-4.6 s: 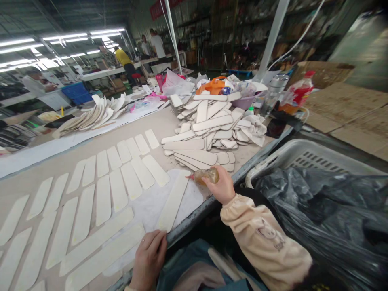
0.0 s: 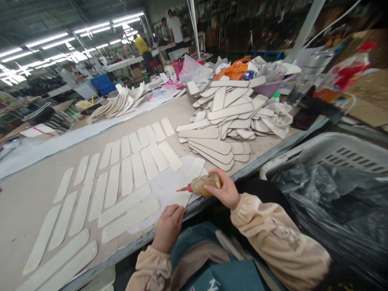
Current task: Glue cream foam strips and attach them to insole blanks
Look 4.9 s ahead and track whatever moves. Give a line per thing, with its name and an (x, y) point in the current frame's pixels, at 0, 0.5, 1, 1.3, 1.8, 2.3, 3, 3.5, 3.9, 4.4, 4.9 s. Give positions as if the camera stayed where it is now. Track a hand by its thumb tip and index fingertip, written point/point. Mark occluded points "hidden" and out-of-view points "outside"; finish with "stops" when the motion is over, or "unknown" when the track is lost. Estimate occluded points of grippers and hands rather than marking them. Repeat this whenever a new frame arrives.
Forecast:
glue squeeze bottle with red nozzle: (204, 185) (195, 193) (211, 174) (218, 163) (202, 189) (215, 173) (201, 195) (220, 165) (217, 161) (223, 168) (194, 194)
right hand: (206, 187)/(210, 175) (197, 197)/(199, 184) (212, 177)/(216, 168) (218, 165)/(224, 157) (204, 191)/(207, 179) (215, 175)/(220, 166) (203, 196)/(205, 184) (221, 166)/(228, 157) (217, 162)/(224, 154) (223, 169)/(231, 160) (195, 197)/(198, 183)

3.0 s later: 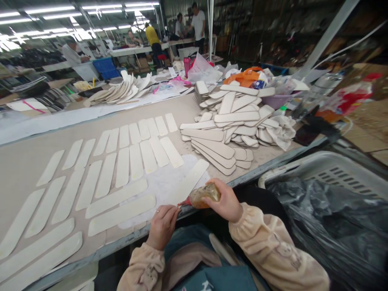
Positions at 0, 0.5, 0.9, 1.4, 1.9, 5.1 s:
glue squeeze bottle with red nozzle: (204, 196) (226, 168) (222, 164) (229, 172) (197, 194) (273, 163)
right hand: (206, 197)/(209, 185) (226, 169)/(234, 161) (223, 165)/(231, 157) (228, 173)/(237, 164) (198, 197)/(201, 183) (290, 166)/(274, 166)

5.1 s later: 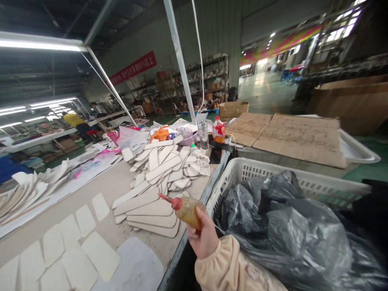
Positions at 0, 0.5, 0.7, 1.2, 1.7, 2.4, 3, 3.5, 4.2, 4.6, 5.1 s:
glue squeeze bottle with red nozzle: (188, 211) (201, 201) (203, 201) (205, 198) (205, 200) (191, 210) (189, 213) (185, 217) (167, 225) (174, 213) (163, 239)
cream foam strip: hidden hidden (192, 159) (177, 148) (159, 203) (153, 211) (155, 210) (150, 215) stops
cream foam strip: hidden hidden hidden hidden hidden hidden hidden (128, 253) (154, 245) outside outside
cream foam strip: hidden hidden hidden hidden hidden hidden hidden (146, 261) (163, 258) (162, 236) (162, 236)
right hand: (197, 209)/(193, 211) (210, 198)/(202, 205) (210, 198)/(202, 205) (212, 195)/(203, 202) (212, 198)/(208, 200) (197, 209)/(196, 209) (194, 214)/(195, 211) (191, 216)/(191, 216) (174, 220)/(170, 220) (180, 211)/(180, 207) (167, 239)/(168, 227)

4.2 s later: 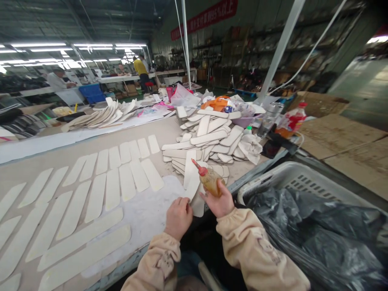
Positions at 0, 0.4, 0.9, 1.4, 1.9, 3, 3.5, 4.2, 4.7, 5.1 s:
glue squeeze bottle with red nozzle: (210, 180) (215, 175) (206, 188) (179, 220) (168, 223) (192, 184) (179, 213) (182, 204) (175, 220) (189, 201)
cream foam strip: (192, 188) (168, 205) (166, 205) stops
cream foam strip: (199, 200) (201, 186) stops
left hand: (186, 205)/(189, 203) (153, 235)/(156, 228) (154, 242)/(160, 235) (151, 248)/(158, 239) stops
right hand: (219, 180)/(214, 179) (222, 177)/(222, 174) (212, 189)/(212, 182) (182, 221)/(185, 205) (169, 224)/(173, 211) (191, 184)/(198, 177) (181, 212)/(185, 201) (183, 203)/(187, 192) (175, 219)/(179, 207) (189, 200)/(194, 192)

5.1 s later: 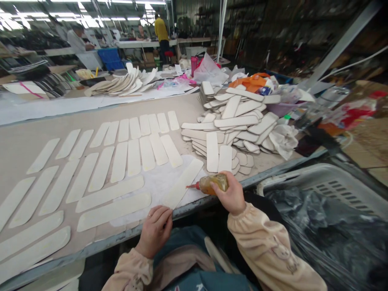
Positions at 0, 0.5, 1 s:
glue squeeze bottle with red nozzle: (212, 184) (218, 166) (219, 164)
right hand: (213, 182)/(218, 175) (218, 166)/(226, 160) (219, 163)/(226, 158)

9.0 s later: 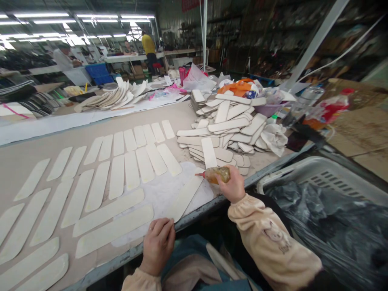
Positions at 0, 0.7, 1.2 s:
glue squeeze bottle with red nozzle: (216, 175) (203, 200) (222, 173)
right hand: (216, 174)/(222, 168) (204, 198)/(207, 190) (222, 171)/(229, 167)

